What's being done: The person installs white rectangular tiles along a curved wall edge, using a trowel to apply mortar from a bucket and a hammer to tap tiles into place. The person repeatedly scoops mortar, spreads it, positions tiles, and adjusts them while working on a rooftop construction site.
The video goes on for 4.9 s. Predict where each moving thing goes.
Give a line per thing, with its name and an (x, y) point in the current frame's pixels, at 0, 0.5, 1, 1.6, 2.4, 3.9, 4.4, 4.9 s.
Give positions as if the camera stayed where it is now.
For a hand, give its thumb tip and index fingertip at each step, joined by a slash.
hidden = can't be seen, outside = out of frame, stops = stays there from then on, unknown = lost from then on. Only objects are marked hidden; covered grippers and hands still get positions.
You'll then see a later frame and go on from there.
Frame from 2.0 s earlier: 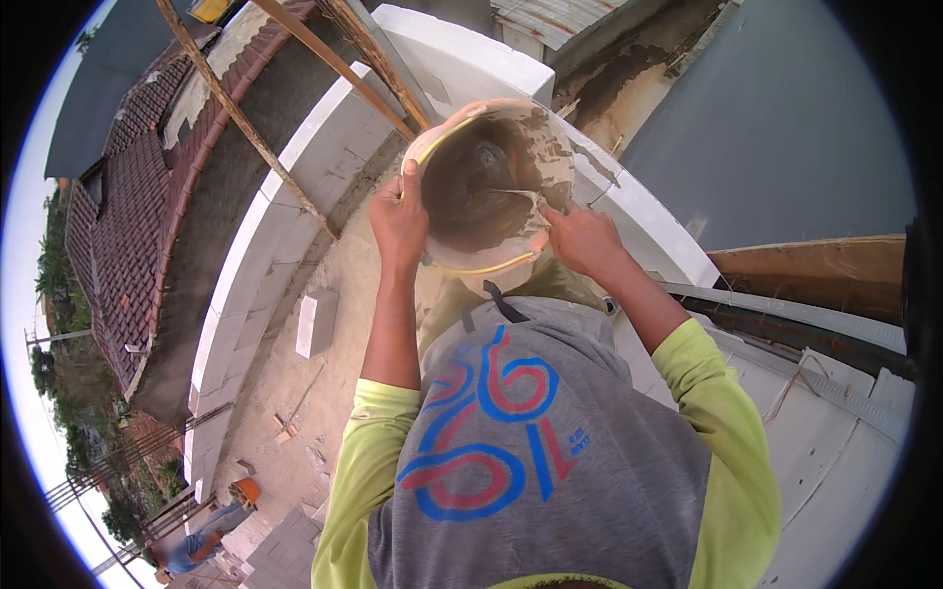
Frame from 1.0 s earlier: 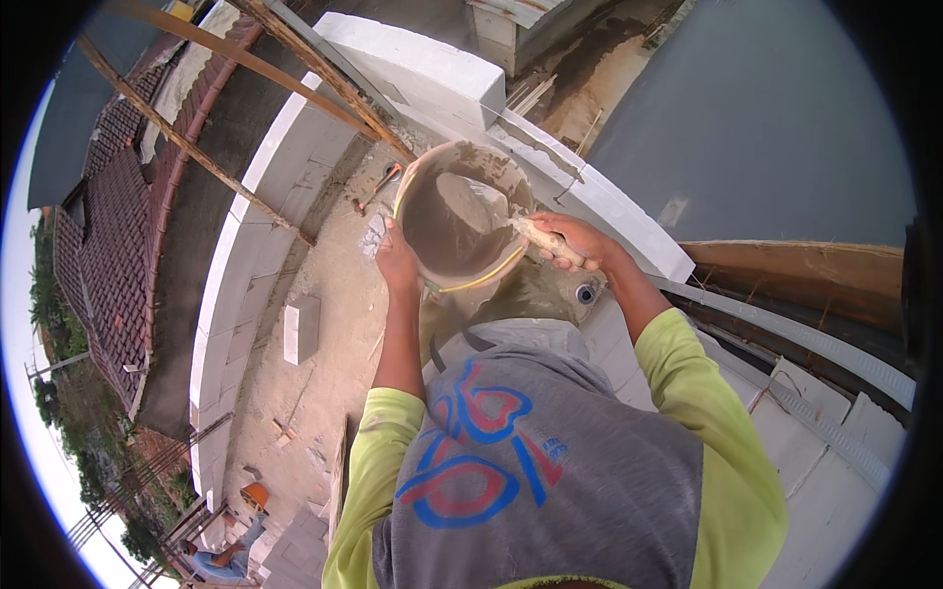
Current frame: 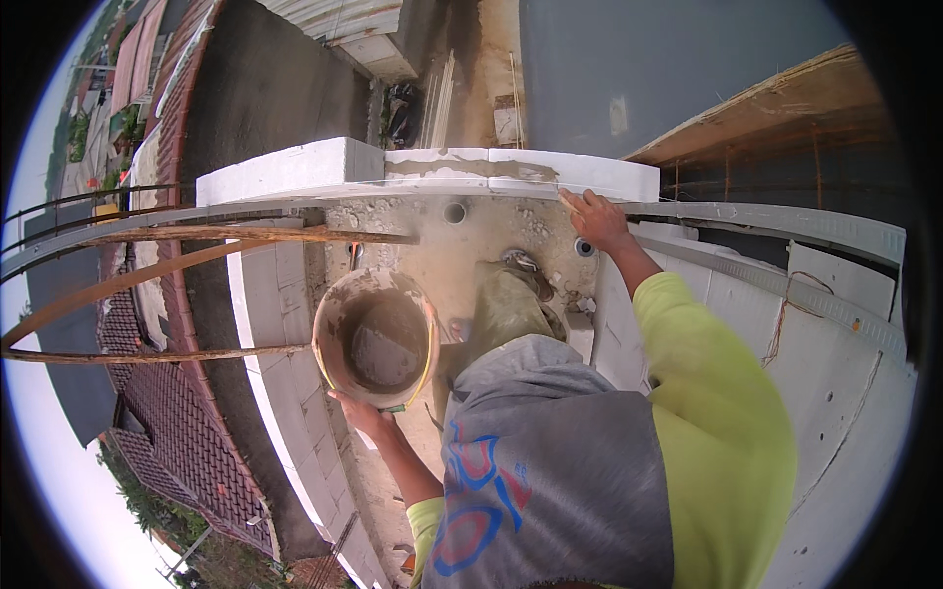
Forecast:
orange mortar bucket with yellow handle: (376, 339) (382, 340) (396, 345) (372, 371) (384, 378) (420, 283) (427, 345) (410, 334)
steel trowel with wooden handle: (557, 188) (585, 203) (603, 253) (448, 191) (475, 196) (464, 246) (557, 188) (529, 196)
left hand: (331, 390)/(344, 383) (322, 375)/(336, 367) (335, 371)/(347, 364) (317, 410)/(334, 399) (338, 418)/(356, 408) (369, 330)/(387, 318) (374, 374)/(393, 369) (351, 362)/(366, 356)
right hand: (575, 216)/(563, 193) (595, 232)/(590, 211) (601, 281)/(611, 262) (441, 210)/(441, 207) (481, 216)/(485, 209) (496, 242)/(489, 242) (569, 217)/(568, 195) (536, 219)/(543, 208)

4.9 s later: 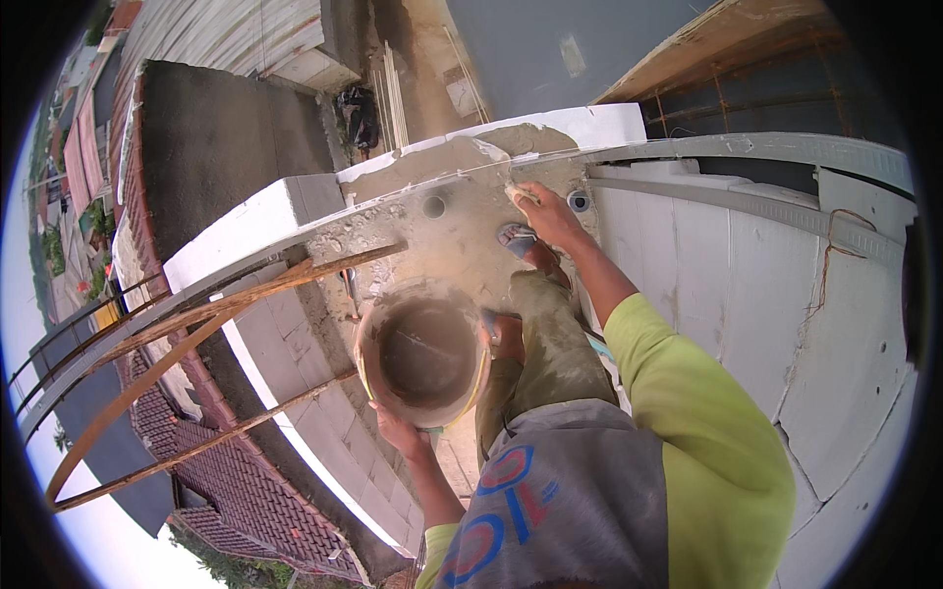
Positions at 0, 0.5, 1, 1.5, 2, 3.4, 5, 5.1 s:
orange mortar bucket with yellow handle: (423, 353) (425, 346) (386, 399) (319, 489) (322, 420) (396, 425) (442, 459) (430, 457)
steel trowel with wooden handle: (504, 174) (593, 194) (448, 351) (377, 458) (315, 404) (207, 215) (249, 355) (278, 379)
left hand: (371, 403)/(385, 389) (363, 386)/(380, 372) (331, 414)/(356, 436) (283, 503)/(314, 488) (313, 468)/(322, 446) (406, 477)/(423, 460) (481, 492)/(488, 470) (471, 489)/(479, 467)
right hand: (518, 197)/(522, 183) (604, 221)/(596, 213) (490, 368)/(470, 346) (392, 463)/(388, 447) (373, 413)/(350, 365) (220, 150)/(230, 132) (195, 337)/(188, 353) (236, 361)/(224, 375)

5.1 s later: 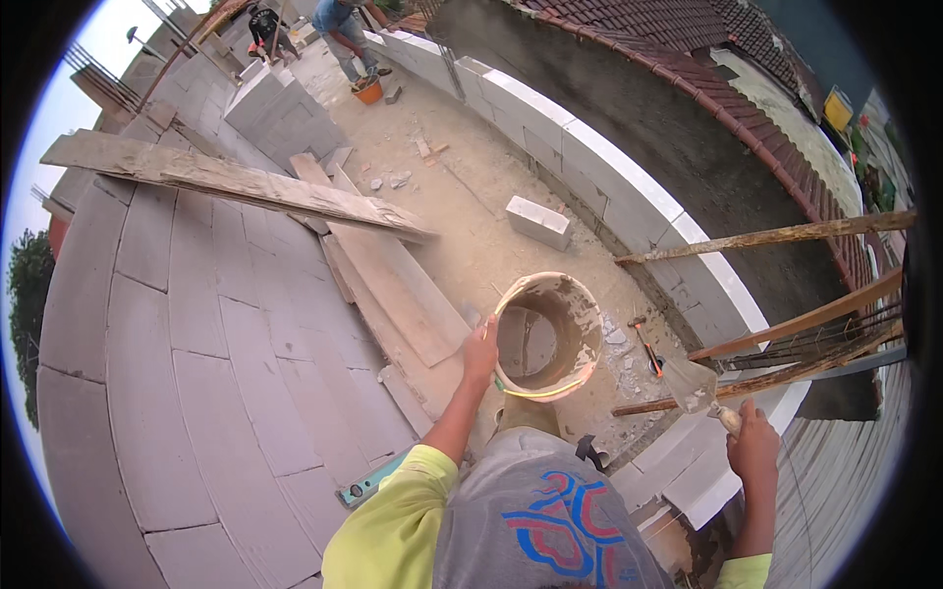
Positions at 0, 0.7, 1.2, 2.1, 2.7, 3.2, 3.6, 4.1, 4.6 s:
orange mortar bucket with yellow handle: (545, 336) (577, 270) (587, 282) hidden hidden hidden hidden hidden hidden
steel trowel with wooden handle: (704, 399) (601, 272) (601, 272) hidden hidden hidden hidden hidden hidden
small white cut block: (250, 71) (250, 71) (250, 71) (250, 71) (250, 71) (250, 71) (250, 71) (242, 83) (244, 93)
left hand: (488, 316)/(493, 342) (561, 256)/(575, 274) (469, 363)/(471, 378) (348, 72)/(348, 65) (297, 44)/(293, 42) (280, 110)/(286, 116) (263, 104)/(267, 116) (261, 95)/(265, 104) (263, 92)/(266, 101)
right hand: (734, 443)/(748, 417) (574, 302)/(584, 298) (582, 296)/(590, 299) (505, 106)/(505, 106) (452, 138)/(459, 141) (353, 54)/(357, 54) (291, 68)/(293, 69) (249, 78)/(251, 78) (267, 75)/(267, 80)

